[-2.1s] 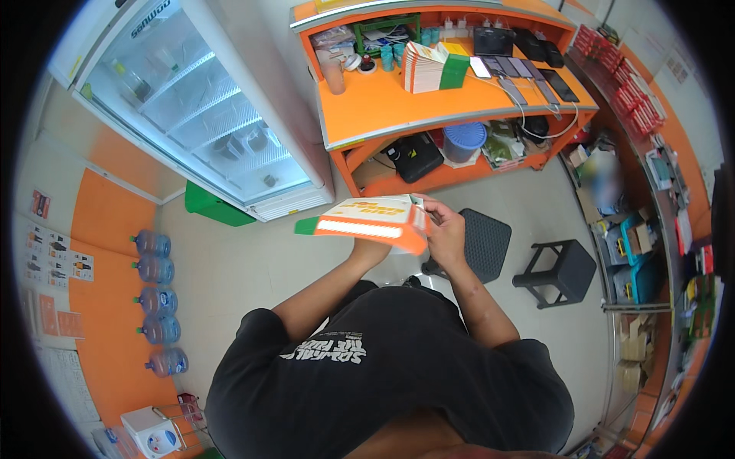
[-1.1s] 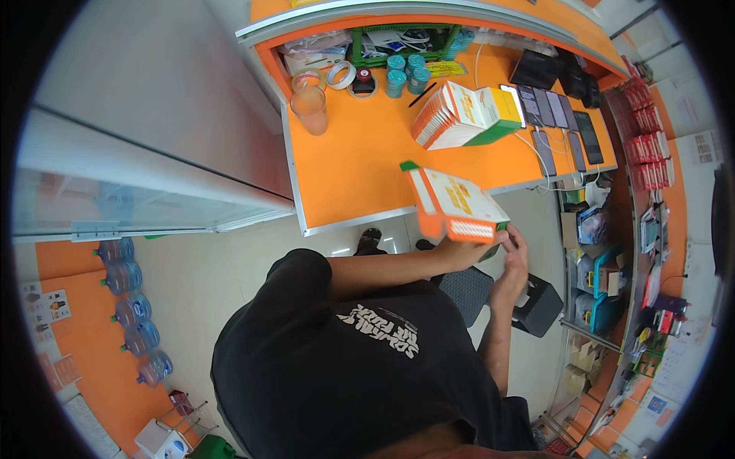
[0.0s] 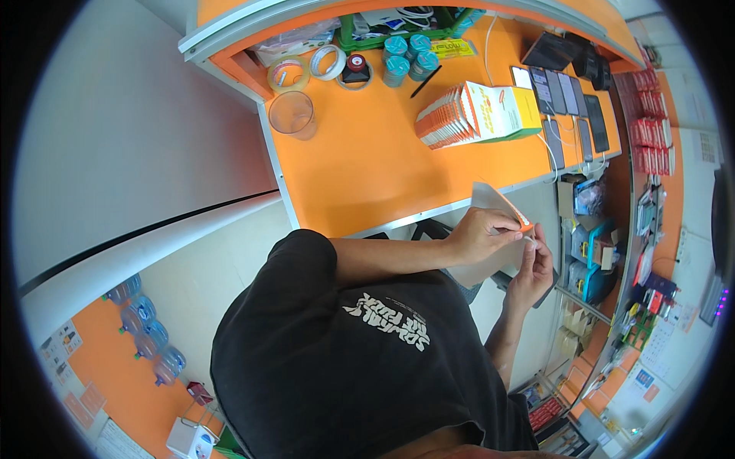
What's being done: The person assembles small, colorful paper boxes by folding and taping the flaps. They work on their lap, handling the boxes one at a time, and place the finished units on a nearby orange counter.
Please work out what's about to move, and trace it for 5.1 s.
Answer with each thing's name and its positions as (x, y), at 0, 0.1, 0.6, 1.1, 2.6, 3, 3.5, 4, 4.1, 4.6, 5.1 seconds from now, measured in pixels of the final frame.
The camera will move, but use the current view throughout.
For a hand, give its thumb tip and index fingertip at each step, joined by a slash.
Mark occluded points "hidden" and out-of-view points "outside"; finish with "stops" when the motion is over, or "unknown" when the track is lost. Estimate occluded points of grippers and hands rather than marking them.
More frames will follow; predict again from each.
colorful folding paper box: (496, 229) (493, 232) (490, 248) (490, 272) (542, 263) (552, 252) (548, 226) (531, 236) (531, 237) (509, 274) (509, 273)
left hand: (518, 236)/(520, 230) (517, 246)/(522, 238) (512, 273)/(521, 263) (503, 290)/(515, 281) (540, 310)/(541, 308) (561, 261)/(560, 249) (542, 216)/(536, 215) (513, 241)/(506, 237) (506, 243)/(500, 238) (484, 264)/(481, 258) (477, 255)/(476, 252)
right hand: (530, 245)/(530, 240) (527, 249)/(526, 243) (519, 274)/(519, 268) (515, 290)/(514, 290) (560, 249)/(560, 245) (537, 227)/(537, 217) (547, 241)/(547, 233) (521, 255)/(526, 252) (512, 260)/(519, 258) (488, 284)/(494, 282) (486, 277)/(490, 273)

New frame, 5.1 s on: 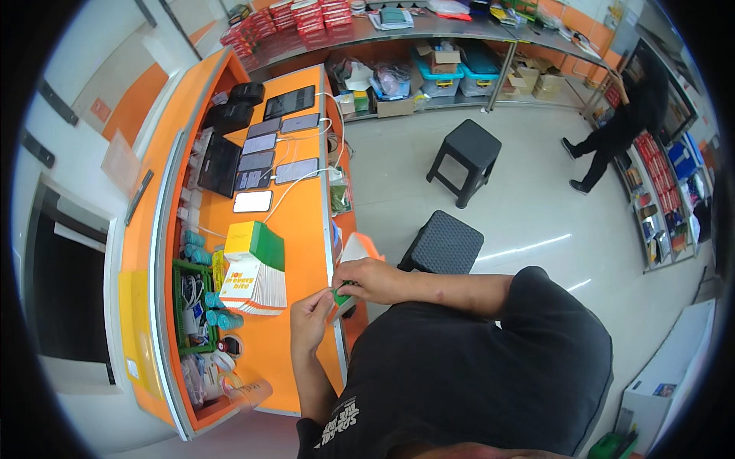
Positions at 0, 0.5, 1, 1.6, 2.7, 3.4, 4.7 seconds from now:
colorful folding paper box: (356, 257) (372, 277) (379, 286) (371, 264) (367, 241) (360, 298) (378, 269)
left hand: (329, 294)/(335, 289) (344, 302)/(351, 299) (345, 283)/(343, 273) (318, 241)/(327, 236) (331, 223)/(310, 203) (358, 285)/(349, 288) (379, 273)/(370, 249)
right hand: (341, 293)/(341, 287) (356, 305)/(357, 296) (353, 287)/(353, 284) (349, 242)/(343, 233) (379, 240)/(374, 236) (385, 272)/(382, 270) (390, 264)/(384, 257)

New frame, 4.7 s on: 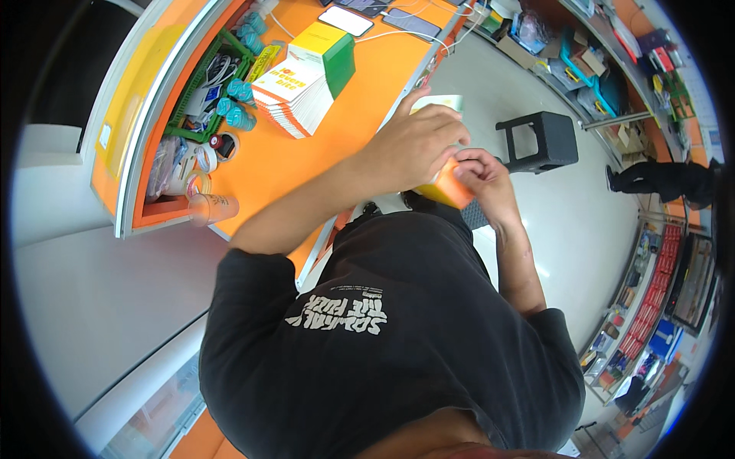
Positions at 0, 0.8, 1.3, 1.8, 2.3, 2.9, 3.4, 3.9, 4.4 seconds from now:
colorful folding paper box: (446, 166) (407, 121) (438, 172) (402, 166) (403, 160) (343, 128) (296, 62) (299, 81) (306, 85)
left hand: (447, 172)/(459, 144) (352, 149)/(373, 108) (375, 139)/(385, 133) (373, 93)/(384, 112) (364, 80)/(378, 107) (267, 70)/(305, 59) (255, 74)/(254, 85) (269, 95)/(252, 92) (296, 83)/(283, 77)
right hand: (455, 171)/(454, 160) (485, 118)/(454, 115) (453, 97)/(433, 105) (425, 90)/(412, 106) (439, 87)/(412, 100) (385, 160)/(359, 95) (344, 47)/(299, 23) (302, 71)/(297, 47) (295, 76)/(296, 54)

